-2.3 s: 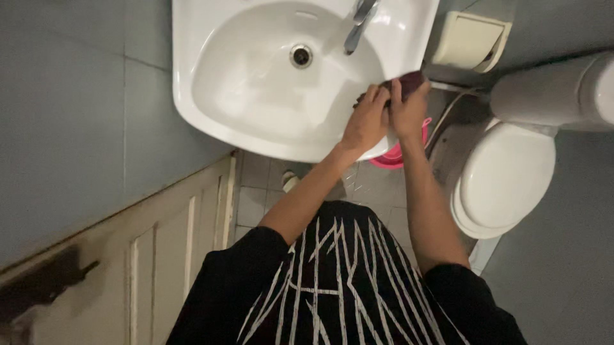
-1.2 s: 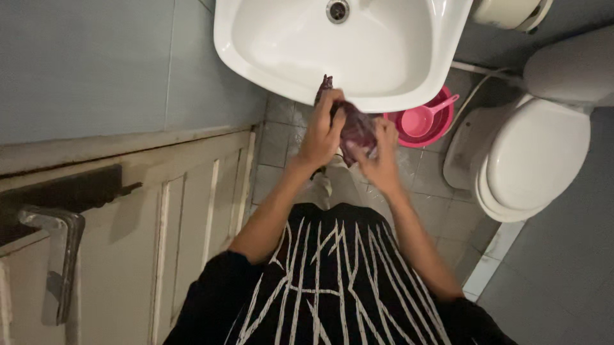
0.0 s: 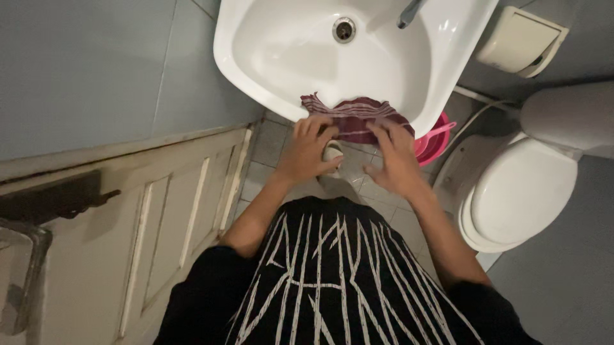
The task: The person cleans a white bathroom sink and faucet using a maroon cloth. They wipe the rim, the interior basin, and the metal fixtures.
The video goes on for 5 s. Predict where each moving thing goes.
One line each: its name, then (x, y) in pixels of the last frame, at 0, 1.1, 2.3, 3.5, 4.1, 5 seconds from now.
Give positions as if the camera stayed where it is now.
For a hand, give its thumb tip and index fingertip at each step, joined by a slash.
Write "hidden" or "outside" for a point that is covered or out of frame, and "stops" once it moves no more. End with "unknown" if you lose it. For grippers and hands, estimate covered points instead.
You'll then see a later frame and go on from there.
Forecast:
maroon striped cloth: (356, 119) (285, 85) (331, 120) (328, 55) (337, 18) (319, 95)
left hand: (338, 160)/(332, 135) (271, 108)/(276, 77) (317, 137)/(323, 114) (320, 88)/(319, 60) (336, 46)/(332, 21) (320, 97)/(312, 108)
right hand: (367, 170)/(368, 133) (305, 122)/(307, 93) (351, 144)/(342, 118) (331, 89)/(325, 67) (344, 46)/(342, 23) (309, 118)/(315, 109)

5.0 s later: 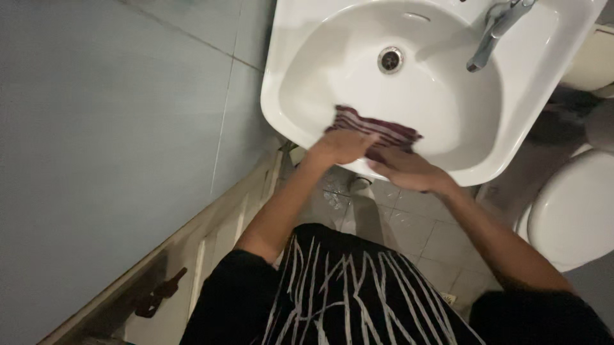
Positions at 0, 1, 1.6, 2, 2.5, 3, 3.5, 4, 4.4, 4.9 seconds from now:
maroon striped cloth: (374, 133) (328, 63) (454, 48) (444, 118) (382, 134) (458, 119) (464, 98) (377, 146) (316, 100) (470, 149)
left hand: (375, 136)/(363, 144) (316, 101)/(310, 75) (437, 80)/(428, 64) (427, 140)/(419, 135) (356, 127)/(357, 128) (367, 135)/(358, 138) (365, 133)/(357, 135) (359, 114)/(361, 105) (341, 120)/(341, 111) (443, 168)/(446, 142)
right hand: (369, 161)/(370, 147) (327, 86)/(329, 66) (456, 90)/(480, 59) (439, 149)/(450, 155) (356, 139)/(354, 120) (438, 138)/(431, 119) (456, 128)/(453, 109) (359, 161)/(363, 128) (329, 142)/(330, 124) (438, 175)/(450, 157)

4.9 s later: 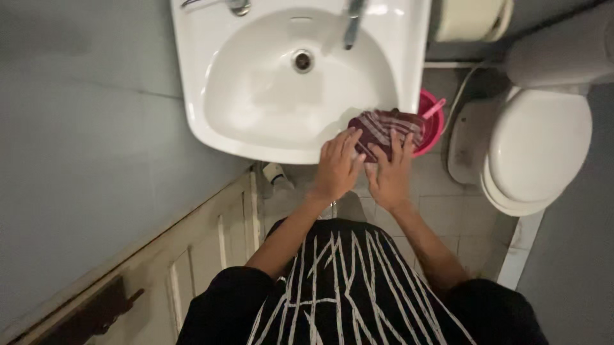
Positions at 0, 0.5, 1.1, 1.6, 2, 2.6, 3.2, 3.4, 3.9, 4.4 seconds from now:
maroon striped cloth: (386, 132) (441, 28) (427, 70) (446, 5) (416, 128) (311, 178) (303, 167) (309, 177) (337, 169) (425, 127)
left hand: (364, 156)/(359, 132) (385, 139)/(379, 134) (390, 135)/(384, 130) (392, 134)/(387, 128) (395, 136)/(390, 126) (297, 178)/(278, 165) (287, 176)/(281, 151) (303, 184)/(290, 152) (319, 161)/(317, 167) (374, 117)/(385, 105)
right hand: (368, 163)/(374, 143) (427, 53)/(437, 34) (411, 92)/(437, 67) (419, 42)/(443, 15) (399, 131)/(409, 127) (312, 198)/(302, 181) (314, 175)/(333, 147) (321, 182)/(322, 161) (366, 158)/(363, 144) (450, 128)/(454, 111)

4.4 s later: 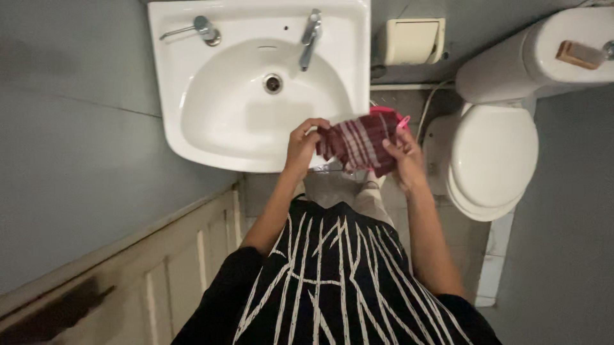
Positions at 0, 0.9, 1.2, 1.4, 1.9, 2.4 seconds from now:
maroon striped cloth: (360, 143) (415, 41) (413, 45) (415, 44) (427, 36) (425, 26)
left hand: (319, 137)/(327, 127) (406, 73)/(403, 42) (406, 69)/(404, 32) (406, 68)/(401, 28) (411, 51)/(403, 29) (419, 56)/(410, 33)
right hand: (382, 143)/(385, 129) (427, 72)/(442, 35) (420, 68)/(438, 35) (432, 54)/(443, 29) (451, 41)/(461, 24) (444, 64)/(466, 40)

